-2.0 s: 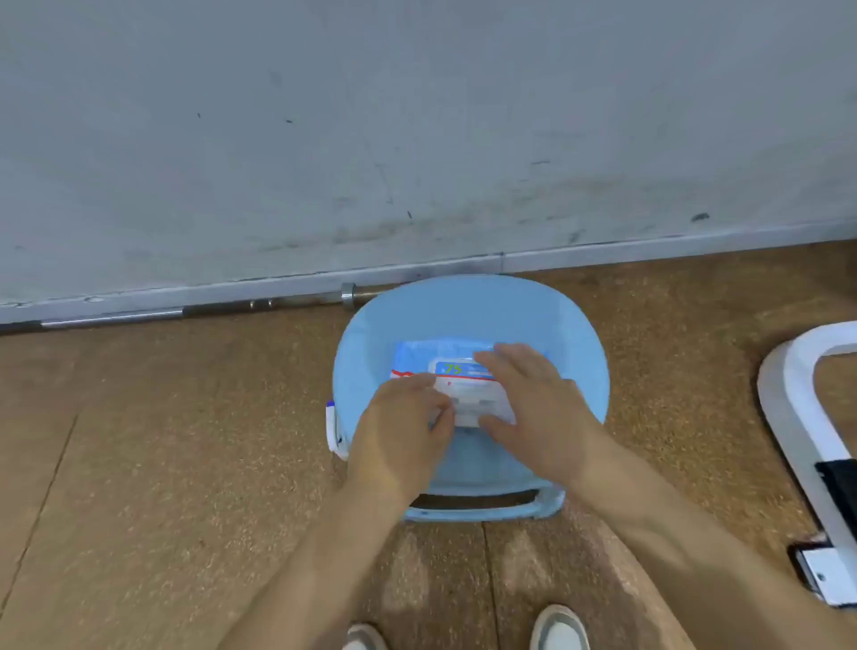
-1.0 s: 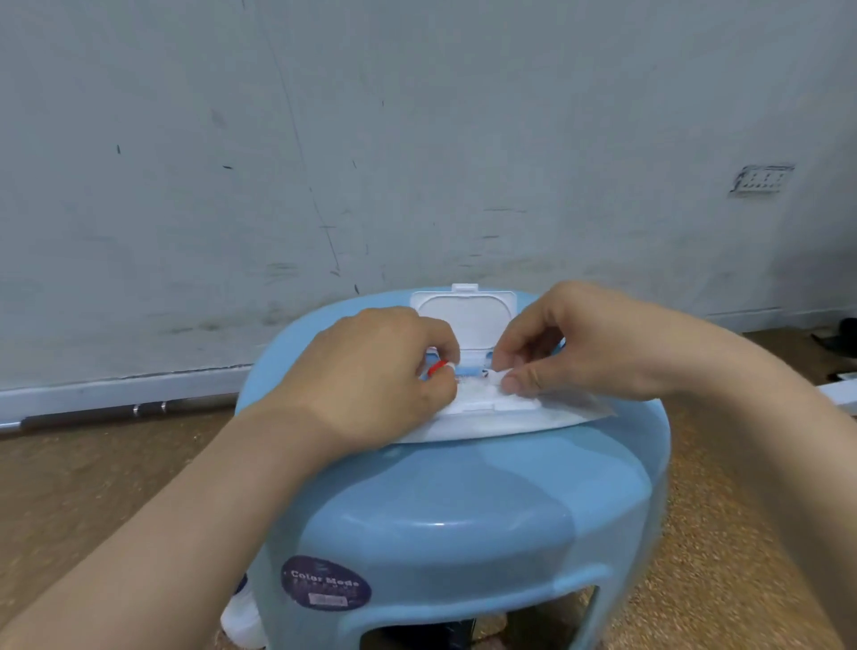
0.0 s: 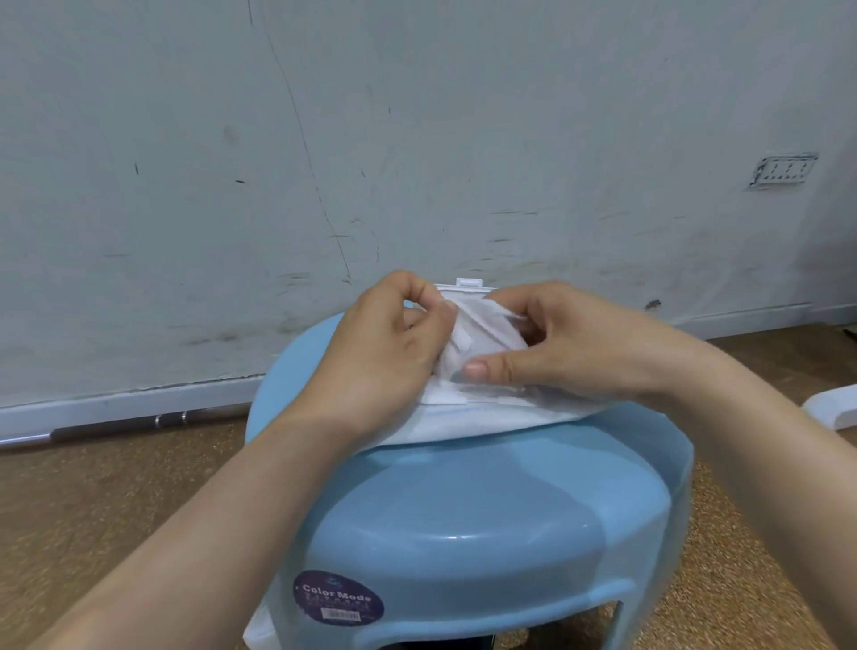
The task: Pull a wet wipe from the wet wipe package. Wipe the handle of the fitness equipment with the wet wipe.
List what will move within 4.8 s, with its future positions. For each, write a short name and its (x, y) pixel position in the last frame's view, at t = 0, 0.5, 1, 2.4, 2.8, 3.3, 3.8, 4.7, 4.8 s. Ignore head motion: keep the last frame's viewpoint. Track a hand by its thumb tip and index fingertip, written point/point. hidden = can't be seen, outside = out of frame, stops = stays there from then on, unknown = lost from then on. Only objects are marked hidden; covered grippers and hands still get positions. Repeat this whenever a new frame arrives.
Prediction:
wet wipe package: (471, 406) (467, 405) (468, 408) (453, 418) (487, 378) (487, 378) hidden hidden hidden
white wet wipe: (475, 335) (503, 301) (533, 336) (474, 332) (480, 291) hidden hidden hidden hidden
left hand: (449, 302)/(443, 318) (475, 361)/(469, 377) (478, 374)/(450, 382) (454, 435)/(457, 414) (453, 314)/(441, 289) unknown
right hand: (457, 366)/(469, 364) (516, 268)/(514, 285) (502, 351)/(494, 350) (481, 331)/(480, 341) (491, 304)/(511, 331) unknown

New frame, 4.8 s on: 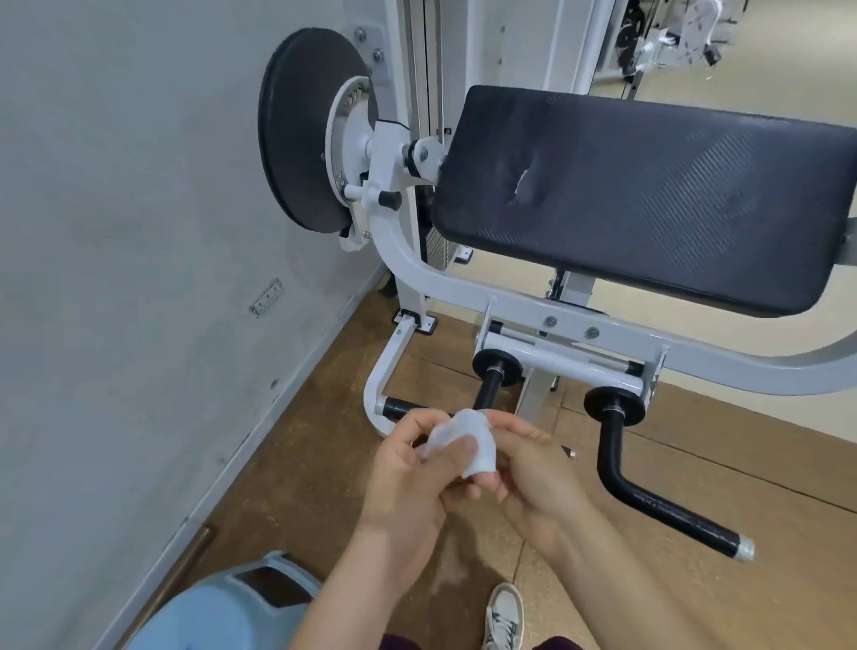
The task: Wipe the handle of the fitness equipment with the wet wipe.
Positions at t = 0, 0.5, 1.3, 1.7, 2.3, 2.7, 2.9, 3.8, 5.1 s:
white wet wipe: (463, 441) (388, 390) (393, 388) (393, 396) (399, 407) (402, 413) (415, 405) (430, 420) (469, 417)
left hand: (483, 444)/(468, 435) (389, 383)/(390, 369) (376, 404)/(390, 390) (381, 405)/(394, 394) (391, 417)/(406, 409) (393, 423)/(407, 414) (406, 410)/(419, 403) (411, 428)/(434, 417) (404, 410)/(426, 403)
right hand: (475, 434)/(463, 420) (405, 396)/(402, 382) (393, 394)/(392, 389) (395, 409)/(395, 398) (405, 428)/(404, 413) (396, 423)/(401, 418) (412, 424)/(421, 421) (423, 428)/(432, 409) (474, 425)/(470, 414)

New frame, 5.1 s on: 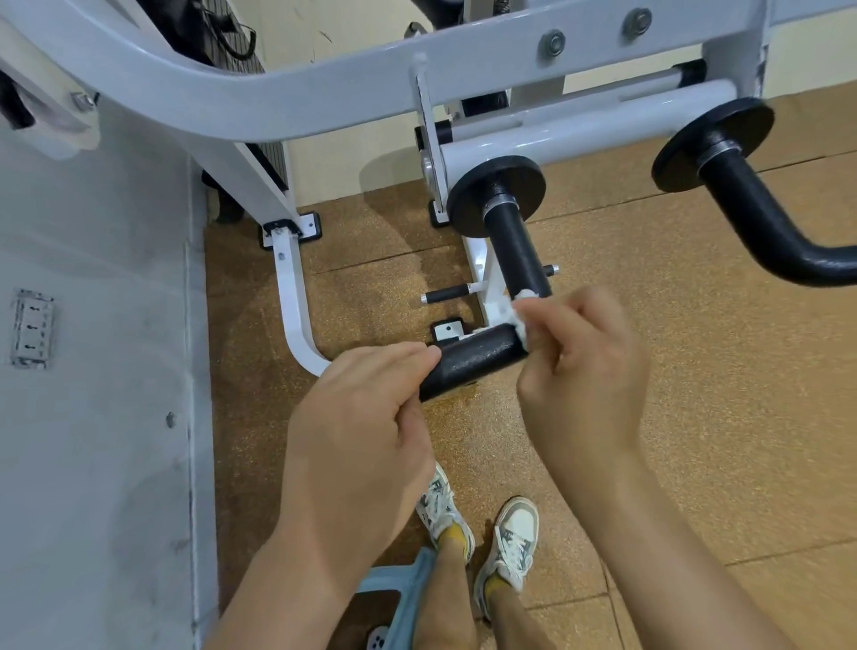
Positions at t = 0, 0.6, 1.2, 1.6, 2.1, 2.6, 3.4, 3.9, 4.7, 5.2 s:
white wet wipe: (524, 316) (519, 267) (497, 214) (496, 208) (526, 212) (503, 205) (489, 241) (500, 270) (514, 312) (522, 319)
left hand: (406, 390)/(435, 347) (488, 350)/(503, 332) (502, 319)/(511, 304) (502, 275)/(514, 208) (494, 222)/(516, 190) (479, 209)/(509, 187) (492, 214)/(507, 226) (491, 261)/(509, 251) (522, 284)/(507, 322) (532, 294)/(498, 331)
right hand: (540, 324)/(521, 311) (533, 259)/(522, 260) (505, 199)/(495, 205) (509, 191)/(499, 194) (518, 228)/(509, 219) (492, 200)/(484, 196) (551, 252)/(532, 232) (560, 258)/(535, 245) (566, 292)/(550, 257) (569, 315)/(543, 286)

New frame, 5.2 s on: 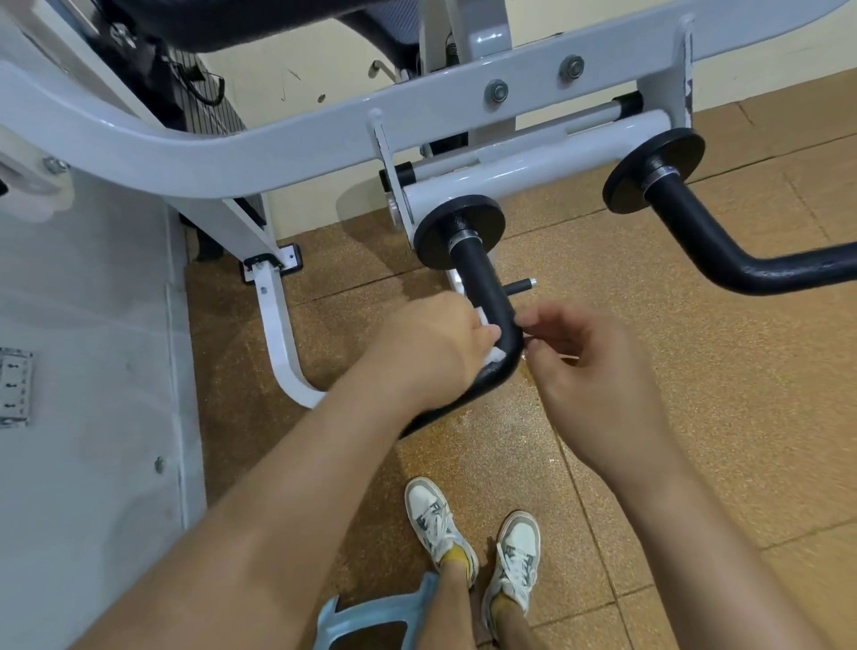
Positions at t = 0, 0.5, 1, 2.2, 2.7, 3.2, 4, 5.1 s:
white wet wipe: (491, 348) (444, 379) (372, 411) (397, 455) (408, 446) (420, 441) (446, 421) (522, 367)
left hand: (498, 324)/(469, 361) (435, 356)/(422, 385) (365, 408)/(357, 450) (341, 456)/(355, 407) (383, 453)/(387, 390) (385, 419)/(417, 379) (418, 426)/(427, 371) (482, 389)/(488, 366)
right hand: (533, 342)/(507, 317) (516, 375)/(498, 326) (515, 391)/(505, 331) (367, 467)/(353, 442) (396, 446)/(385, 455) (399, 441)/(393, 408) (438, 427)/(434, 409) (514, 372)/(527, 350)

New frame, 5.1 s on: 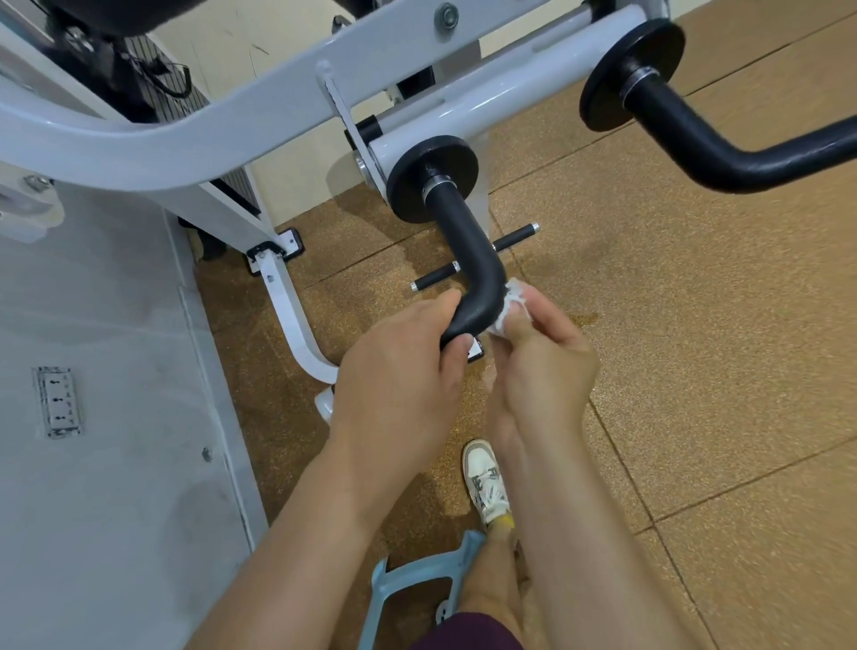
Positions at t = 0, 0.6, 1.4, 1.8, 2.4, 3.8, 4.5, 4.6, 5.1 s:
white wet wipe: (509, 306) (506, 252) (485, 223) (464, 192) (440, 184) hidden hidden hidden outside
left hand: (467, 332)/(472, 309) (497, 298)/(478, 233) (488, 246)/(454, 185) (484, 245)/(452, 187) (453, 171)/(438, 157) unknown
right hand: (502, 313)/(512, 288) (506, 271)/(491, 251) (487, 228)/(480, 217) (461, 196)/(460, 187) (459, 175)/(423, 163) unknown

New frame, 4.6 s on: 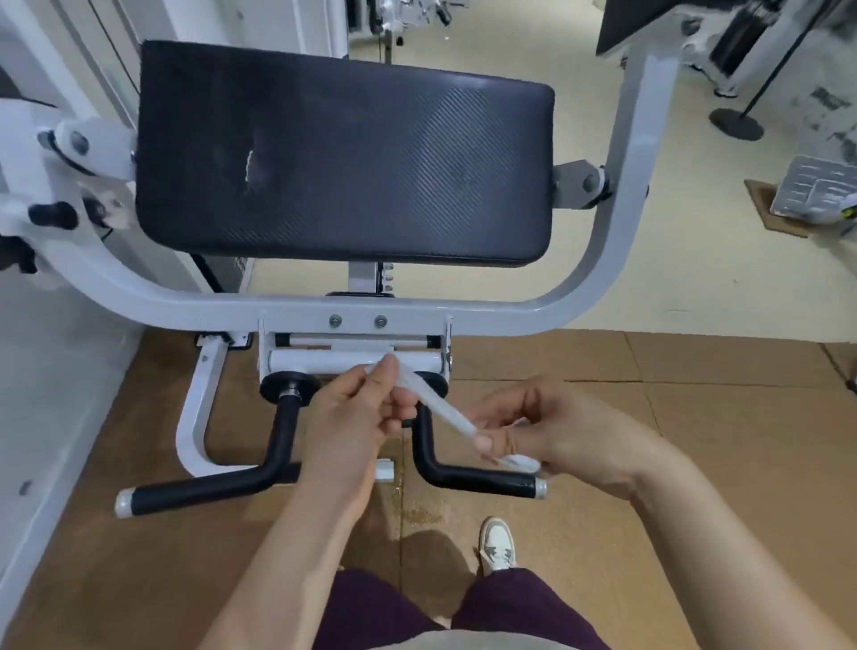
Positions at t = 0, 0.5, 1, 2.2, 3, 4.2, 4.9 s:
white wet wipe: (449, 413) (547, 435) (521, 499) (500, 485) (543, 473) (505, 463) (472, 464)
left hand: (395, 361)/(411, 378) (557, 457)/(573, 456) (530, 523)/(527, 512) (534, 487)/(521, 483) (529, 467)/(514, 464) (496, 459)/(490, 460) (464, 468)/(456, 456)
right hand: (466, 448)/(449, 433) (529, 417)/(521, 420) (525, 486)/(512, 475) (497, 473)/(501, 486) (531, 473)/(529, 478) (516, 462)/(495, 458) (479, 461)/(455, 455)

